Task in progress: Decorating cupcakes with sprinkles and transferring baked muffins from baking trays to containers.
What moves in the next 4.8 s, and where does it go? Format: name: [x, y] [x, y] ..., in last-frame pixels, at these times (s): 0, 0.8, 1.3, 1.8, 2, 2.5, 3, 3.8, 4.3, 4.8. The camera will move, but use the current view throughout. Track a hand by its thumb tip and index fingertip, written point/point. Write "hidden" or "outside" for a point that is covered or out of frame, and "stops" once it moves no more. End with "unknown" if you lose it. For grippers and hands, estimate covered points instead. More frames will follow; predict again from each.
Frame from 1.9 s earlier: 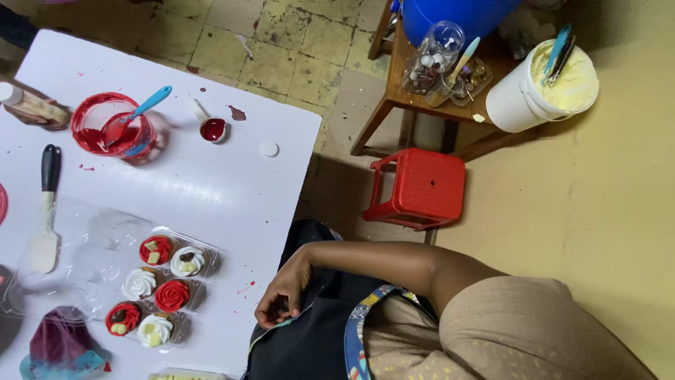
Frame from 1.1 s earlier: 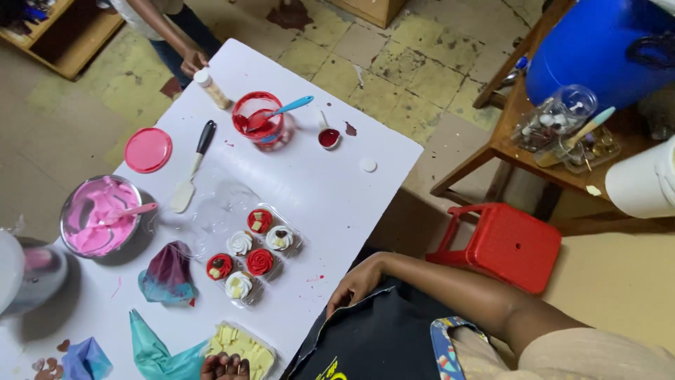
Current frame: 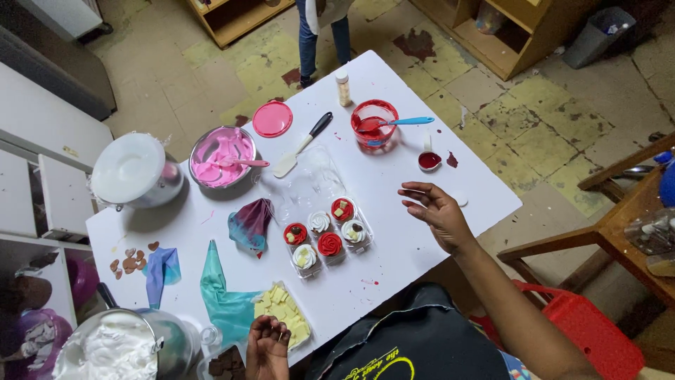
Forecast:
tall sprinkle bottle with white cap: [344, 89] [344, 89] [344, 89] [344, 89] [344, 89] [344, 89] [344, 89] [344, 89] [344, 89] [359, 96]
left hand: [251, 335]/[266, 319] outside outside outside outside [283, 333]/[294, 326] [326, 362]/[335, 360] unknown
right hand: [408, 210]/[407, 187] [409, 350]/[383, 350] [389, 340]/[392, 349] [410, 337]/[397, 340] [408, 330]/[409, 337] [417, 342]/[416, 348] [452, 348]/[434, 342] [435, 233]/[432, 233] [342, 84]/[334, 55] [360, 88]/[366, 77]

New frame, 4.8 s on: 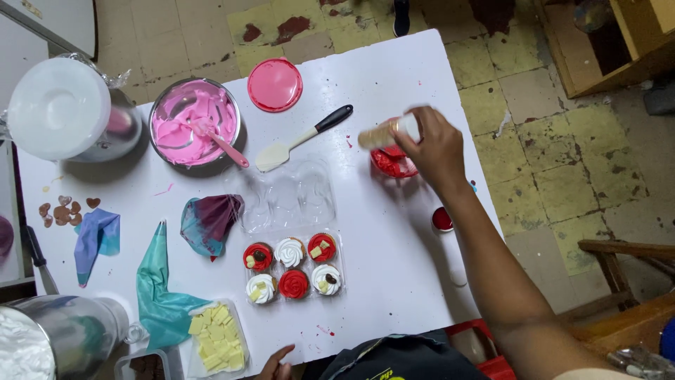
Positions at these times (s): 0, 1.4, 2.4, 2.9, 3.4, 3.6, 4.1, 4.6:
tall sprinkle bottle with white cap: [388, 133] [400, 342] [391, 292] [377, 315] [374, 326] [373, 331] [394, 308] [405, 296]
left hand: [288, 364]/[290, 347] [410, 363]/[417, 338] [401, 304]/[401, 277] [378, 334]/[385, 303] [377, 344]/[383, 315] [389, 348]/[392, 316] [402, 321]/[399, 295] [420, 317]/[425, 304]
right hand: [394, 130]/[408, 117] [397, 373]/[400, 348] [396, 306]/[404, 289] [384, 339]/[379, 321] [384, 357]/[378, 334] [387, 357]/[380, 344] [399, 319]/[416, 302] [404, 302]/[425, 294]

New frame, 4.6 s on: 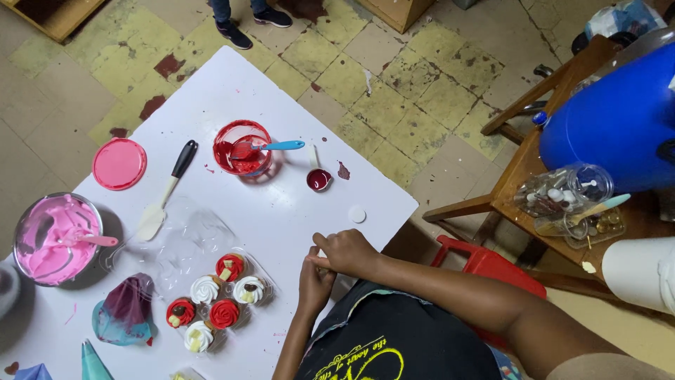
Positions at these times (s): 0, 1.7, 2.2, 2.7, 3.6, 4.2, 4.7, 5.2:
tall sprinkle bottle with white cap: [320, 256] [283, 227] stops
small clear jar of gold sprinkles: hidden hidden [301, 166] [287, 233] [266, 326] [244, 354] [226, 371] [227, 373]
white cap of small jar: hidden hidden [314, 156] [307, 201] [299, 252] stops
left hand: [333, 263]/[333, 251] [262, 330]/[237, 320] [260, 340]/[266, 312] [289, 308]/[303, 321] [273, 332]/[254, 328] [254, 357]/[225, 355] [241, 369]/[212, 368] [242, 369]/[214, 369]
right hand: [308, 261]/[323, 243] [324, 23]/[328, 21] [309, 164]/[297, 152] [282, 352]/[279, 335] [272, 300]/[262, 303] [245, 331]/[240, 328] [226, 299]/[227, 294] [215, 304]/[208, 299]

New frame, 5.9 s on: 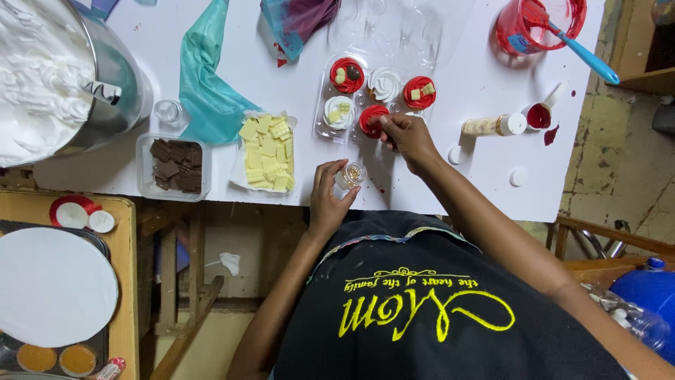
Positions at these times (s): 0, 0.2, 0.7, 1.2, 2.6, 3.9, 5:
small clear jar of gold sprinkles: [349, 176] [348, 177] [348, 178] [347, 178] [383, 177] [387, 171] [345, 178]
left hand: [358, 189]/[346, 162] [357, 189]/[344, 163] [355, 191]/[344, 164] [354, 190]/[343, 164] [395, 188]/[393, 162] [396, 185]/[391, 157] [357, 190]/[345, 165]
right hand: [379, 116]/[375, 123] [397, 107]/[389, 107] [379, 72]/[379, 83] [407, 66]/[401, 74] [395, 180]/[381, 167] [431, 127]/[437, 113] [380, 127]/[377, 111]

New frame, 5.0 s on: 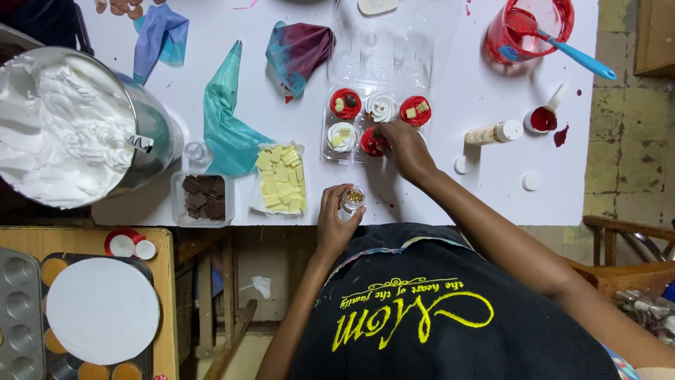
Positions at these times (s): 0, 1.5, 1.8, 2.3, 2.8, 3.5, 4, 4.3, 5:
tall sprinkle bottle with white cap: [494, 133] [494, 133] [494, 133] [494, 133] [494, 133] [494, 133] [494, 162] [490, 174] [459, 207]
small clear jar of gold sprinkles: [351, 199] [415, 209] [410, 220] [412, 209] [440, 199] [381, 195] [348, 192] [332, 191] [332, 191]
white cap of small jar: [462, 165] [428, 206] [435, 216] hidden hidden hidden hidden [333, 190] [333, 190]
left hand: [364, 210]/[350, 188] [422, 224]/[422, 183] [404, 197]/[427, 193] [426, 185]/[440, 179] [448, 200]/[447, 158] [340, 201]/[340, 185] [366, 195]/[353, 180] [372, 148]/[364, 140] [461, 219]/[466, 192]
right hand: [382, 150]/[377, 135] [441, 217]/[423, 201] [458, 226]/[438, 217] [428, 216]/[435, 198] [451, 185]/[447, 161] [487, 132]/[549, 103] [477, 169]/[497, 142] [468, 187]/[489, 151] [438, 218]/[445, 188]

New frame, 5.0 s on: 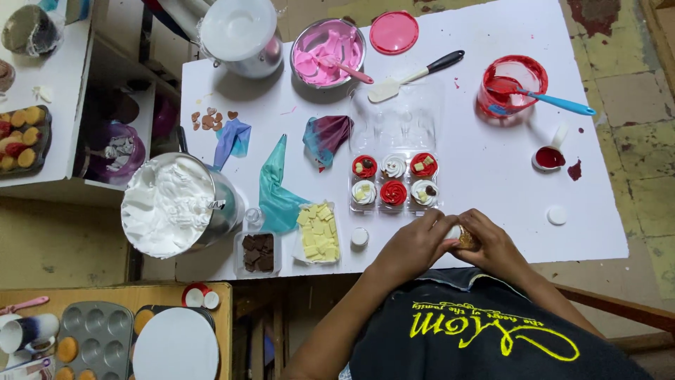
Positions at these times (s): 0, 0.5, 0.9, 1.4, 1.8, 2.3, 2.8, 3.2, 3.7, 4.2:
tall sprinkle bottle with white cap: [460, 234] [460, 240] [460, 234] [513, 251] [593, 254] [551, 186] [537, 177] [599, 137] [599, 137] hidden
left hand: [456, 241]/[458, 219] [461, 247]/[455, 222] [465, 250]/[473, 214] [540, 262]/[533, 239] [605, 254]/[619, 248] [541, 195]/[536, 176] [532, 188]/[528, 174] [587, 140]/[564, 120] outside outside
right hand: [450, 250]/[450, 222] [450, 256]/[448, 238] [447, 256]/[452, 231] [494, 274]/[489, 261] [573, 279]/[556, 272] [593, 215]/[572, 216] outside/[657, 194] outside outside outside/[668, 69]

